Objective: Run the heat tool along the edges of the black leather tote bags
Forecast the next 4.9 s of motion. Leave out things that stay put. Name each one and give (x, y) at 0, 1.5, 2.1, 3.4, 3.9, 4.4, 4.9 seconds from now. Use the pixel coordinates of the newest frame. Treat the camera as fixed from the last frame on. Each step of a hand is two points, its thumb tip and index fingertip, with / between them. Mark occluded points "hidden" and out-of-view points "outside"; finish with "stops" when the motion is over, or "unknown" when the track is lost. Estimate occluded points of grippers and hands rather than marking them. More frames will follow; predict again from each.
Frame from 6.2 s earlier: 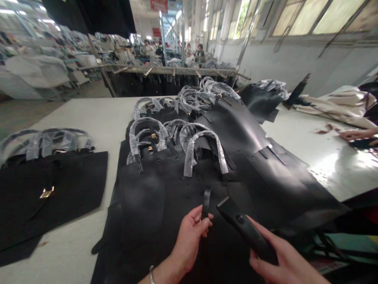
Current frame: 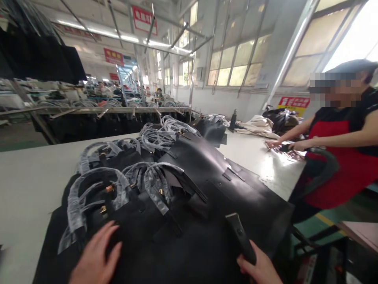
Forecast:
black handheld heat tool: (241, 238) (252, 209) (244, 216) (213, 235) (197, 242) (192, 228) (182, 247)
black leather tote bag panel: (189, 248) (214, 237) (215, 255) (214, 272) (216, 264) (218, 262) (213, 259)
left hand: (122, 241)/(124, 227) (220, 219)/(216, 203) (217, 245)/(221, 237) (222, 280)/(222, 269) outside/(227, 276) (225, 281)/(221, 267) outside/(210, 271)
right hand: (239, 258)/(241, 255) (243, 210)/(239, 198) (239, 220)/(233, 205) (211, 242)/(206, 222) (194, 253)/(189, 234) (188, 235)/(185, 220) (179, 258)/(174, 238)

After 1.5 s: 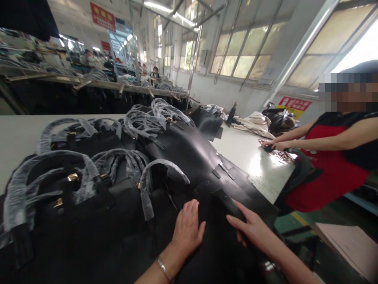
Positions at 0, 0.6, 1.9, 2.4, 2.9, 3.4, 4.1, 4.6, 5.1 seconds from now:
black handheld heat tool: (236, 215) (227, 223) (189, 242) (168, 251) (165, 235) (148, 258) (122, 252) (122, 251) (144, 259)
black leather tote bag panel: (192, 237) (190, 256) (187, 272) (191, 264) (192, 262) (188, 260) (184, 255) (184, 256) (174, 269)
left hand: (201, 221)/(199, 203) (193, 251)/(198, 243) outside/(194, 276) outside/(199, 283) outside/(194, 273) outside/(180, 280) outside/(181, 276) outside/(181, 283) (116, 261)/(118, 254)
right hand: (226, 216)/(225, 199) (220, 228)/(217, 208) (185, 252)/(184, 225) (161, 267)/(161, 239) (157, 244)/(159, 222) (140, 275)/(141, 245) (106, 266)/(108, 244) (109, 265)/(113, 236) (132, 280)/(135, 239)

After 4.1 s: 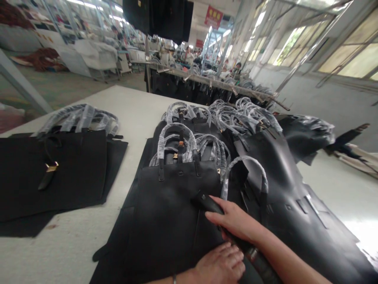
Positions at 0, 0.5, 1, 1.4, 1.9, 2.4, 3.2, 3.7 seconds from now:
black handheld heat tool: (217, 213) (219, 213) (235, 231) (233, 229) (259, 250) (256, 241) (257, 242) (259, 241)
black leather tote bag panel: (236, 251) (239, 254) (236, 259) (235, 258) (237, 275) (235, 274) (236, 273) (231, 267)
left hand: outside/(244, 267) outside/(246, 273) (202, 213)/(204, 210) (206, 217)/(206, 209) (219, 222)/(220, 217) (229, 224)/(223, 215) (230, 229)/(223, 216) (229, 229)/(222, 215)
right hand: (210, 214)/(204, 200) (213, 215)/(209, 197) (228, 237)/(224, 210) (224, 233)/(220, 207) (257, 264)/(255, 235) (253, 243)/(249, 222) (252, 244)/(248, 221) (255, 248)/(252, 222)

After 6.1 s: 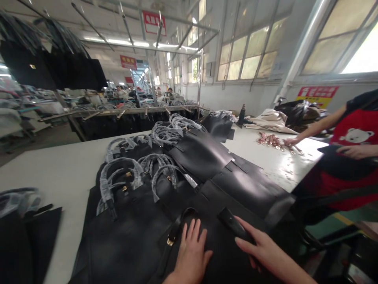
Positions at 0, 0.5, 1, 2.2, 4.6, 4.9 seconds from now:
black handheld heat tool: (237, 230) (221, 212) (220, 202) (201, 209) (212, 229) (212, 229)
black leather tote bag panel: (210, 248) (205, 234) (207, 233) (190, 241) (185, 244) (185, 244)
left hand: (208, 253)/(208, 230) (211, 255)/(211, 232) (209, 250)/(208, 232) (193, 241)/(185, 202) unknown
right hand: (236, 236)/(234, 216) (214, 209)/(211, 201) (212, 202)/(212, 191) (198, 212)/(198, 199) (211, 241)/(217, 221) unknown

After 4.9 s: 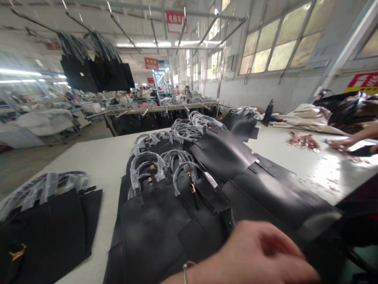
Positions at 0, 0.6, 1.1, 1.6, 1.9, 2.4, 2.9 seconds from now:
black handheld heat tool: (233, 230) (232, 228) (246, 235) (240, 234) (238, 228) (247, 244) (253, 247)
black leather tote bag panel: (210, 235) (213, 223) (224, 256) (225, 256) (224, 257) (224, 249) (226, 259)

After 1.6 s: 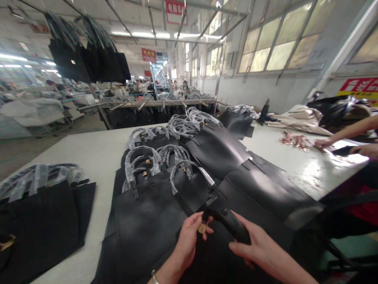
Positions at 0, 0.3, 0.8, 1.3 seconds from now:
black handheld heat tool: (232, 226) (230, 219) (237, 234) (243, 237)
left hand: (205, 214)/(211, 215) (207, 216)/(213, 215) (207, 215)/(211, 214) (218, 234)/(212, 225)
right hand: (233, 249)/(224, 213) (233, 244)/(225, 210) (239, 258)/(223, 220) (244, 259)/(237, 223)

